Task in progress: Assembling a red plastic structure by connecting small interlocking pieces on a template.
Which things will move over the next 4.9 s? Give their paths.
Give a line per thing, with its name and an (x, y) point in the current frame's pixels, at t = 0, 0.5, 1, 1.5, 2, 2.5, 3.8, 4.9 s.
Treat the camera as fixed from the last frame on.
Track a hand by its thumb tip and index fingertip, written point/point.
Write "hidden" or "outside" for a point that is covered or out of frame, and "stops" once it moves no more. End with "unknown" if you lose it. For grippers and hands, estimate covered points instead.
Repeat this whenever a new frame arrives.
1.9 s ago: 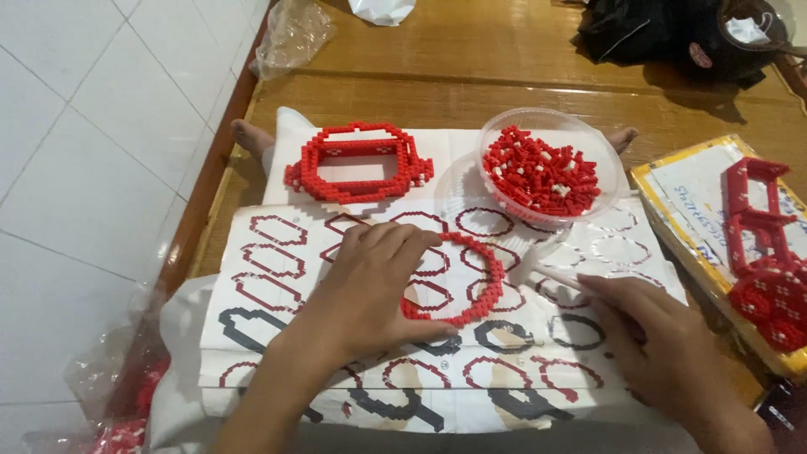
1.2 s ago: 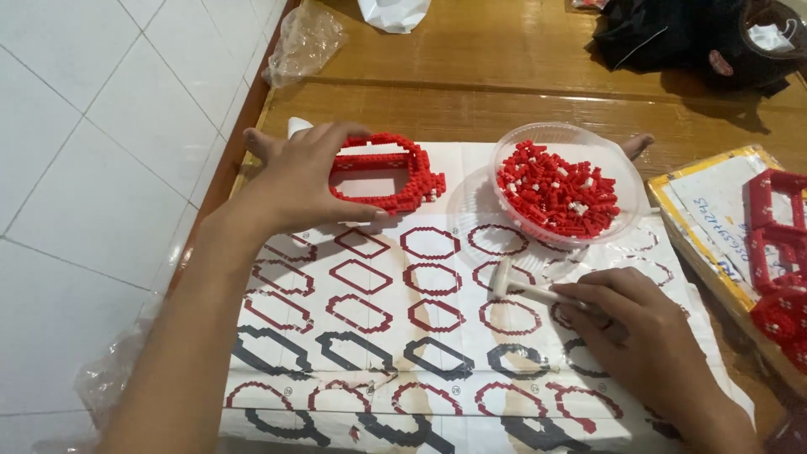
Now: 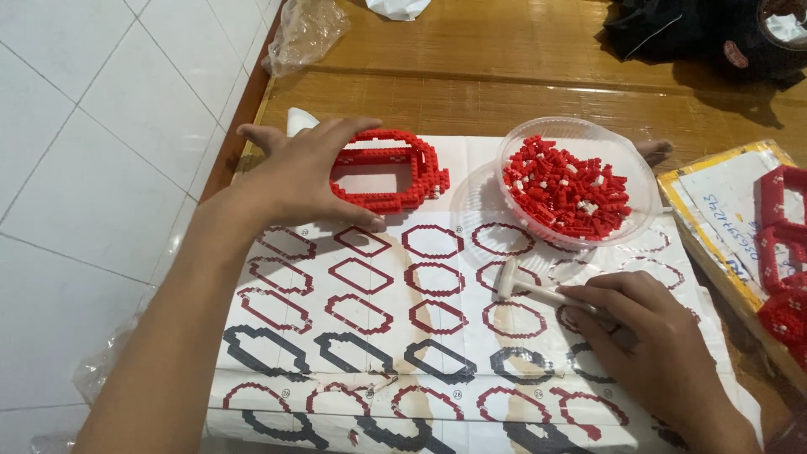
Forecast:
left hand: (388, 225)/(377, 124) (390, 229)/(375, 124) (389, 228)/(381, 124) (393, 219)/(379, 123) (395, 220)/(385, 109) (422, 173)/(437, 151) (494, 170)/(495, 154) (497, 169)/(494, 161)
right hand: (575, 315)/(570, 295) (574, 315)/(570, 295) (574, 315)/(570, 296) (574, 314)/(571, 294) (585, 314)/(587, 292) (549, 193)/(524, 184) (515, 172)/(526, 155) (571, 167)/(551, 162)

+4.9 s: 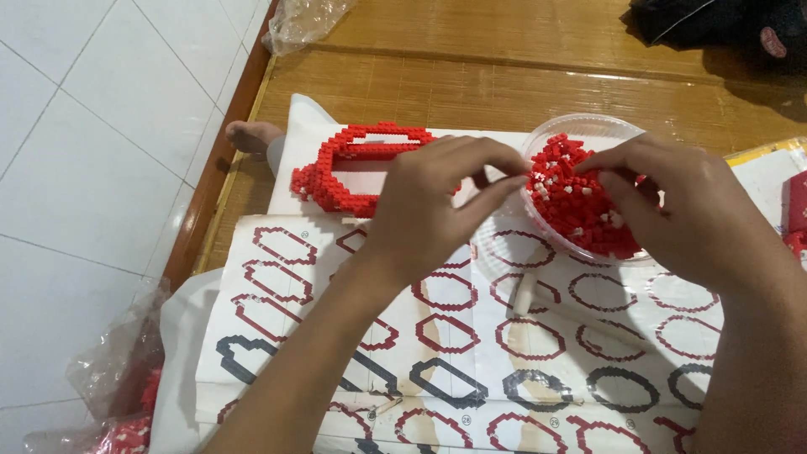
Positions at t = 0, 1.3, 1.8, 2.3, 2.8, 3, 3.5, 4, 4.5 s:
small red brick strip: (527, 174) hidden (447, 258) (433, 326) (446, 328) stops
tiny red brick: hidden (654, 130) (608, 174) (454, 325) (457, 330) (457, 328) (454, 328) stops
left hand: (529, 185)/(526, 176) (549, 167)/(549, 174) (447, 269)/(452, 266) (433, 339)/(436, 312) (436, 336)/(437, 331) (435, 337)/(437, 330) stops
right hand: (608, 178)/(583, 170) (659, 144)/(648, 127) (629, 192)/(608, 176) (466, 334)/(455, 319) (459, 336)/(454, 327) (462, 332)/(456, 320) (460, 333)/(454, 322) (462, 327)/(454, 319) (467, 327)/(468, 332)

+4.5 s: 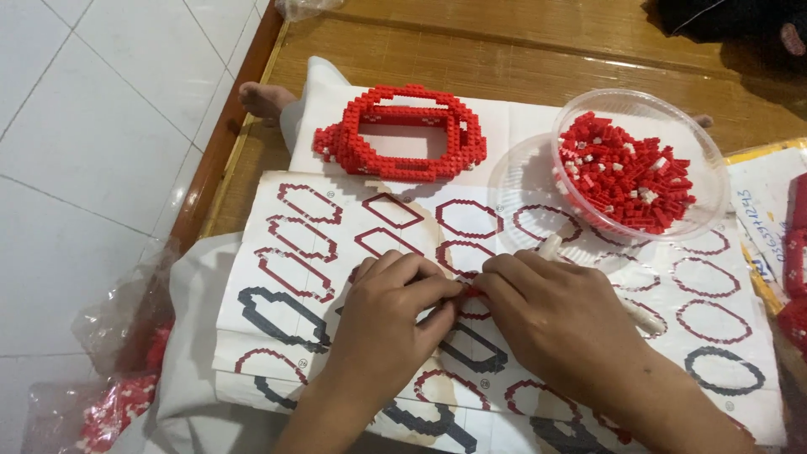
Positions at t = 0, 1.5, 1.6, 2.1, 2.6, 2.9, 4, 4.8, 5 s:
small red brick strip: (468, 290) (464, 286) (465, 288) (472, 294) (466, 313) (458, 312) (450, 308) (448, 317) (446, 316)
left hand: (454, 300)/(462, 288) (457, 300)/(463, 290) (458, 300)/(463, 294) (453, 306)/(463, 293) (447, 320)/(458, 303) (446, 321)/(453, 309) (434, 321)/(436, 307) (443, 324)/(438, 312) (441, 326)/(442, 299)
right hand: (493, 291)/(493, 297) (484, 302)/(474, 293) (497, 303)/(474, 295) (521, 307)/(496, 278) (501, 322)/(492, 311) (476, 331)/(462, 309) (594, 291)/(590, 277) (647, 270)/(644, 264) (692, 217)/(697, 196)

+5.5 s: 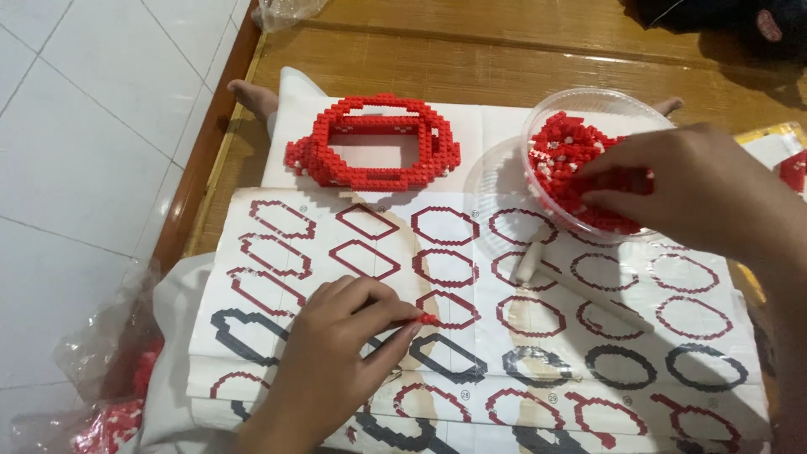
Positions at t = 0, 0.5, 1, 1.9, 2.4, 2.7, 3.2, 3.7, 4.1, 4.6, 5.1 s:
small red brick strip: (426, 319) (427, 320) (424, 320) (431, 320) (431, 320) (440, 320) stops
left hand: (416, 325)/(416, 317) (414, 327)/(417, 318) (415, 327)/(417, 318) (422, 328)/(424, 310) (425, 331)/(424, 313) (433, 323)/(435, 316) stops
right hand: (597, 200)/(574, 186) (637, 171)/(624, 164) (581, 167)/(564, 164) (476, 330)/(466, 325) (468, 327)/(460, 319) (458, 325)/(450, 314) stops

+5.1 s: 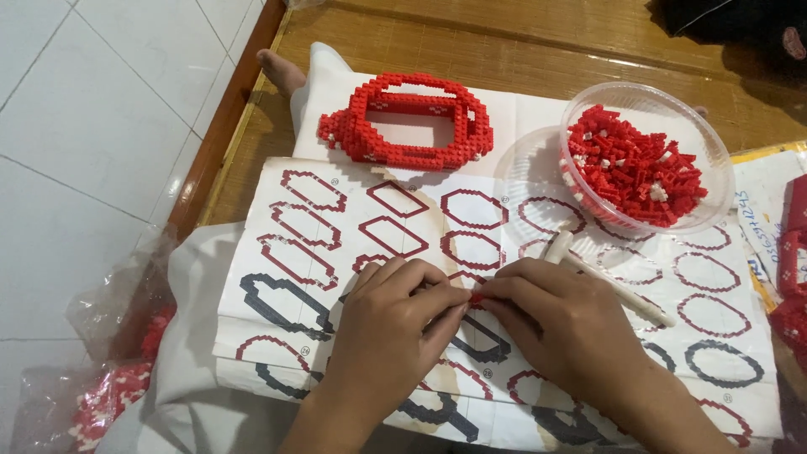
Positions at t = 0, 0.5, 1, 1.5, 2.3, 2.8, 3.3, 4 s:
small red brick strip: (473, 298) (472, 298) (471, 297) (474, 259) (467, 268) (461, 290) (471, 286) (469, 287)
left hand: (462, 304)/(467, 295) (466, 306)/(470, 294) (459, 300)/(461, 297) (461, 265)/(464, 257) (456, 271)/(458, 267) (449, 299)/(455, 290) (460, 289)/(462, 284) (457, 289)/(459, 285)
right hand: (487, 298)/(481, 292) (505, 313)/(486, 307) (656, 192)/(650, 182) (603, 190)/(589, 170) (624, 188)/(613, 174) (502, 305)/(493, 283) (488, 304)/(481, 279) (485, 302)/(481, 278)

